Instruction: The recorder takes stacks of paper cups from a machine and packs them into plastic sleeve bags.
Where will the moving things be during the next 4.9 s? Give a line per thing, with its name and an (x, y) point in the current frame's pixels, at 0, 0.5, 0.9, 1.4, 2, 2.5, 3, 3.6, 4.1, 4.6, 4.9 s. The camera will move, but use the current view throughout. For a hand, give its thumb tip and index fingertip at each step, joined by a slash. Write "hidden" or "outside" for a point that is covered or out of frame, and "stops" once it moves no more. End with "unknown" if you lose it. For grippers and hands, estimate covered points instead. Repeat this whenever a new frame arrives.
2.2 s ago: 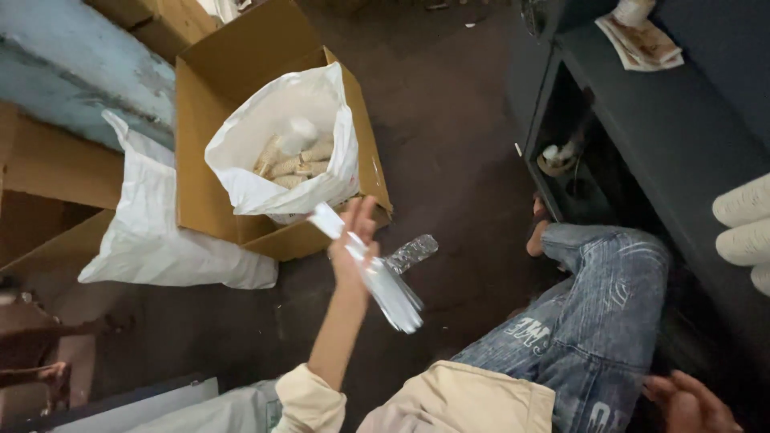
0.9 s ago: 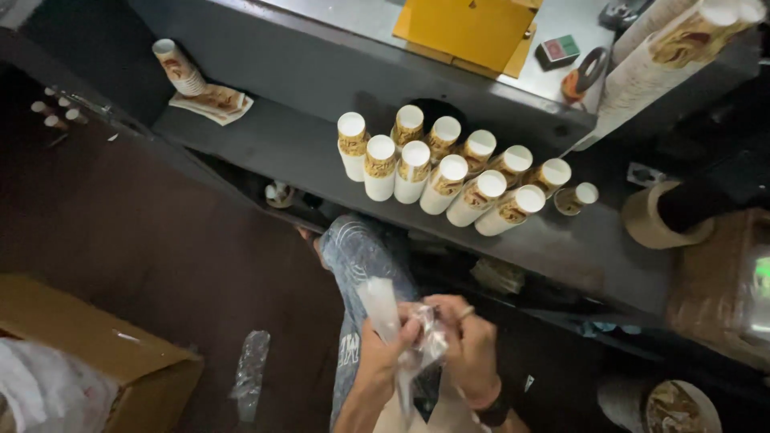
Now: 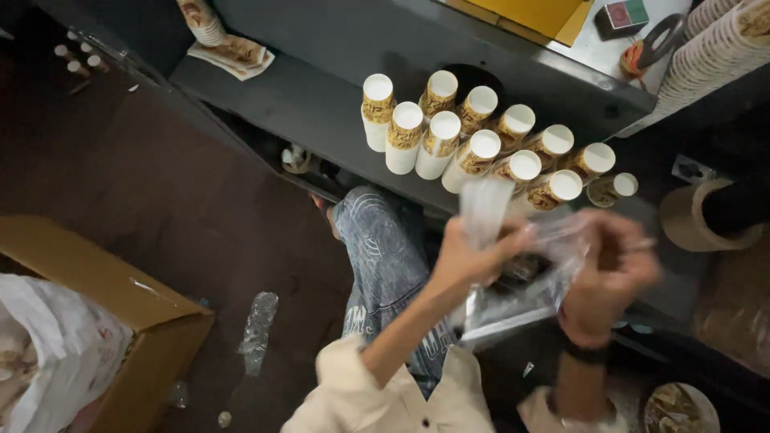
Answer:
bundle of clear plastic sleeves: (481, 235) (469, 287) (443, 290) (395, 308) (247, 358) (380, 303) (392, 295) (411, 309) (440, 242) (454, 290) (448, 266)
stack of printed paper cups: (547, 195) (511, 272) (418, 401) (430, 360) hidden hidden hidden hidden hidden hidden hidden
stack of printed paper cups: (511, 177) (511, 177) (511, 177) (511, 177) (511, 177) (511, 177) (511, 177) (511, 177) (511, 177) (513, 239) (395, 378)
clear plastic sleeve: (535, 271) (512, 289) (432, 381) (427, 362) hidden hidden hidden hidden hidden hidden hidden
clear plastic sleeve: hidden hidden hidden hidden hidden (417, 320) (417, 329) (420, 361) (491, 306) (513, 228) (400, 374)
left hand: (526, 236)/(524, 232) (492, 250)/(497, 248) (468, 318)/(465, 316) (420, 333)/(424, 309) (235, 312)/(234, 296) (409, 319)/(414, 309) (421, 314)/(426, 302) (422, 323)/(425, 322) (484, 248)/(486, 241) (466, 239)/(465, 242) (469, 290)/(460, 291)
right hand: (586, 223)/(585, 221) (536, 237)/(547, 230) (455, 375)/(436, 368) (434, 310)/(427, 298) (447, 279)/(440, 279) (429, 307)/(441, 324) (431, 313)/(413, 297) (436, 331)/(434, 337) (530, 241)/(528, 234) (513, 239)/(506, 222) (448, 346)/(436, 332)

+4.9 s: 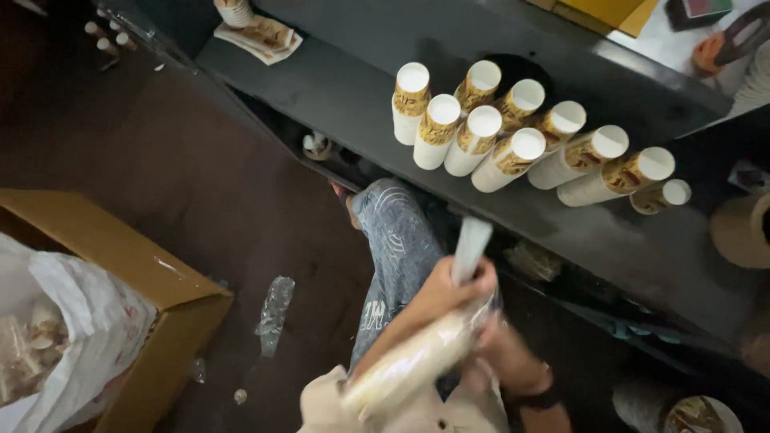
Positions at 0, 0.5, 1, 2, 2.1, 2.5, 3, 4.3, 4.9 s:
bundle of clear plastic sleeves: (469, 255) (400, 294) (176, 363) (415, 280) (398, 277) (308, 269) (428, 298) (473, 347) (540, 242)
stack of printed paper cups: (409, 364) (427, 355) (64, 299) hidden hidden hidden hidden hidden hidden
stack of printed paper cups: (620, 177) (620, 177) (620, 177) (620, 177) (620, 177) (620, 177) (620, 177) (620, 177) (606, 191)
clear plastic sleeve: (415, 361) (427, 354) (65, 298) hidden hidden hidden hidden hidden hidden
clear plastic sleeve: hidden hidden hidden (470, 343) (433, 354) (413, 318) (452, 328) (452, 376) (621, 178)
left hand: (490, 281)/(481, 281) (425, 318)/(427, 305) (97, 358)/(111, 328) (427, 296)/(439, 302) (428, 294)/(438, 305) (321, 257)/(340, 250) (446, 314)/(455, 309) (465, 360)/(470, 350) (569, 189)/(563, 188)
right hand: (464, 336)/(452, 321) (452, 279)/(440, 269) (509, 254)/(486, 244) (481, 306)/(484, 323) (464, 315)/(460, 327) (487, 285)/(488, 280) (473, 302)/(481, 302) (469, 368)/(454, 351) (645, 171)/(643, 158)

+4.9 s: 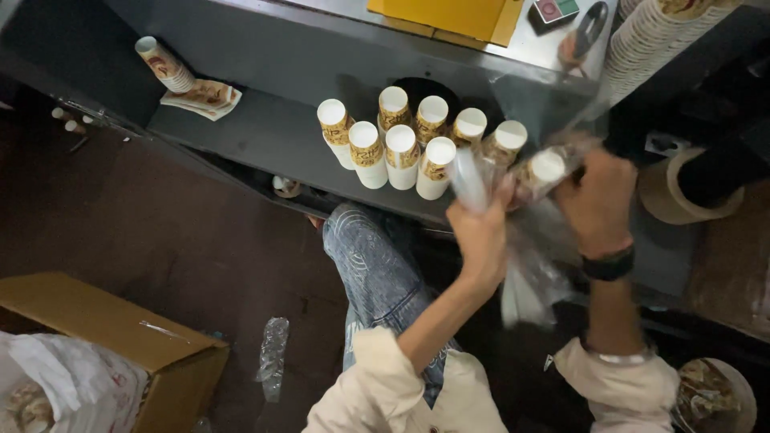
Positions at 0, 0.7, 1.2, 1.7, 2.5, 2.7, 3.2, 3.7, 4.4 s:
bundle of clear plastic sleeves: (491, 235) (401, 331) (364, 339) (268, 383) (367, 341) (371, 337) (370, 333) (435, 357) (420, 270)
stack of printed paper cups: (535, 177) (424, 389) (411, 378) hidden hidden hidden hidden hidden hidden
stack of printed paper cups: (436, 167) (436, 167) (436, 167) (436, 167) (436, 167) (436, 167) (436, 167) (436, 167) (457, 196)
clear plastic sleeve: (547, 162) (426, 379) (413, 377) hidden hidden hidden hidden hidden hidden
clear plastic sleeve: hidden hidden hidden hidden (392, 327) (409, 338) (366, 322) (437, 400) (467, 175)
left hand: (505, 181)/(501, 181) (423, 358)/(418, 340) (395, 362)/(392, 347) (267, 350)/(277, 340) (392, 344)/(383, 314) (393, 334)/(390, 310) (405, 334)/(408, 324) (420, 373)/(430, 360) (418, 214)/(419, 215)
right hand: (566, 152)/(562, 141) (439, 337)/(434, 364) (432, 334)/(423, 306) (408, 317)/(402, 304) (402, 321)/(397, 302) (415, 317)/(413, 314) (421, 298)/(416, 298) (429, 380)/(417, 370) (472, 197)/(470, 185)

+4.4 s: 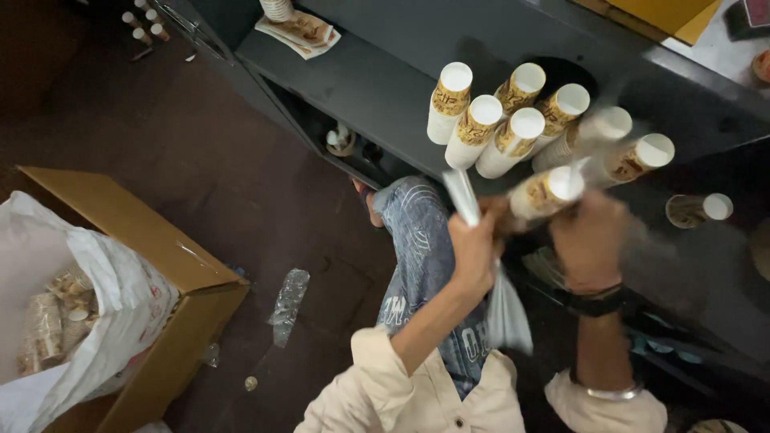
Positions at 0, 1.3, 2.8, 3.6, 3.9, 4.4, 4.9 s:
bundle of clear plastic sleeves: (486, 259) (243, 352) (446, 182) (464, 269) (506, 301) (489, 275) (503, 260)
stack of printed paper cups: (544, 194) (229, 287) hidden hidden hidden hidden hidden
tall stack of printed paper cups: hidden hidden hidden (670, 328) (714, 279) (677, 200) (658, 200)
clear plastic sleeve: (565, 174) (230, 286) hidden hidden hidden hidden hidden
left hand: (501, 202)/(500, 203) (206, 325)/(218, 316) (482, 190)/(476, 177) (484, 257)/(496, 251) (532, 265)/(553, 280) (511, 247)/(514, 215) (533, 244)/(522, 208)
right hand: (560, 199)/(562, 186) (516, 263)/(501, 254) unknown

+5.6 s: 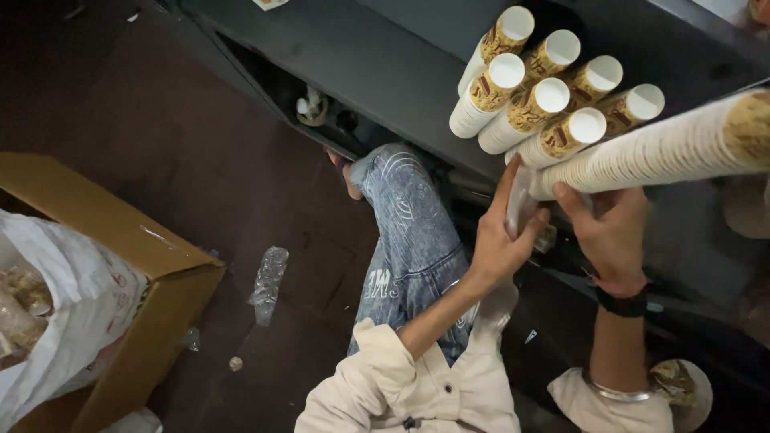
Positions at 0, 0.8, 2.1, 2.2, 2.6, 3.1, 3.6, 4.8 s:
bundle of clear plastic sleeves: (513, 235) (514, 239) (505, 238) (506, 239) (497, 239) (495, 234) stops
tall stack of printed paper cups: (650, 153) (646, 152) (682, 136) (695, 133) (728, 131) (674, 189) (685, 176) (656, 189)
left hand: (545, 215)/(514, 156) (550, 232)/(542, 182) (539, 219)/(540, 194) (538, 219)/(541, 195) (531, 217)/(537, 198) (530, 215)/(537, 202) (526, 212)/(534, 200) (521, 207)/(526, 197)
right hand: (559, 190)/(575, 168) (589, 174)/(644, 139) (615, 159)/(682, 117) (627, 164)/(703, 122) (652, 164)/(729, 132) (628, 204)/(682, 175) (642, 190)/(705, 149) (618, 199)/(657, 182)

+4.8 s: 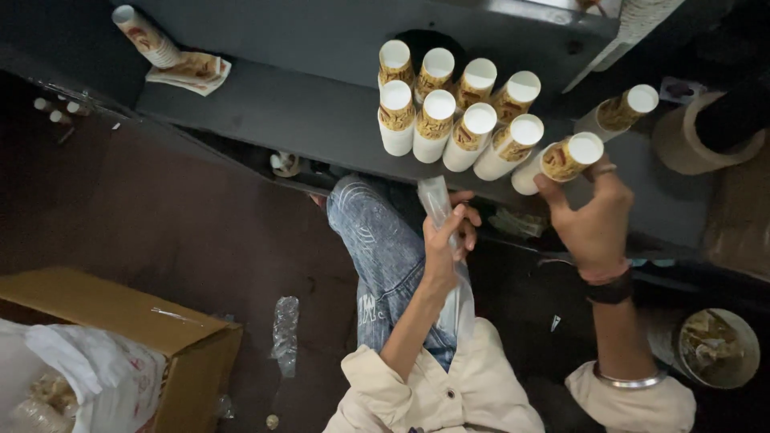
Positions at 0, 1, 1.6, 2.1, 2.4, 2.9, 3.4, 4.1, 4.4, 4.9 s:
bundle of clear plastic sleeves: (445, 235) (444, 238) (441, 253) (448, 286) (442, 279) (423, 270) (404, 289) (459, 246) (513, 231) (446, 268)
tall stack of printed paper cups: (558, 162) (585, 189) (556, 168) (556, 168) (556, 168) (556, 168) (556, 168) (556, 168) (563, 166) (410, 380)
clear plastic sleeve: hidden hidden hidden hidden (458, 302) (480, 310) (408, 313) (510, 289) (573, 105) (419, 370)
left hand: (459, 207)/(468, 196) (458, 212)/(463, 198) (470, 250)/(464, 214) (458, 307)/(451, 274) (443, 287)/(447, 289) (432, 282)/(442, 269) (429, 285)/(432, 288) (505, 260)/(507, 259) (534, 181)/(531, 181) (470, 294)/(468, 292)
right hand: (536, 178)/(568, 153) (547, 206)/(611, 166) (517, 204)/(577, 159) (463, 288)/(462, 287) (461, 283)/(461, 282) (486, 282)/(480, 292) (478, 264)/(466, 281) (561, 254)/(554, 251) (580, 145)/(581, 138) (465, 331)/(451, 343)

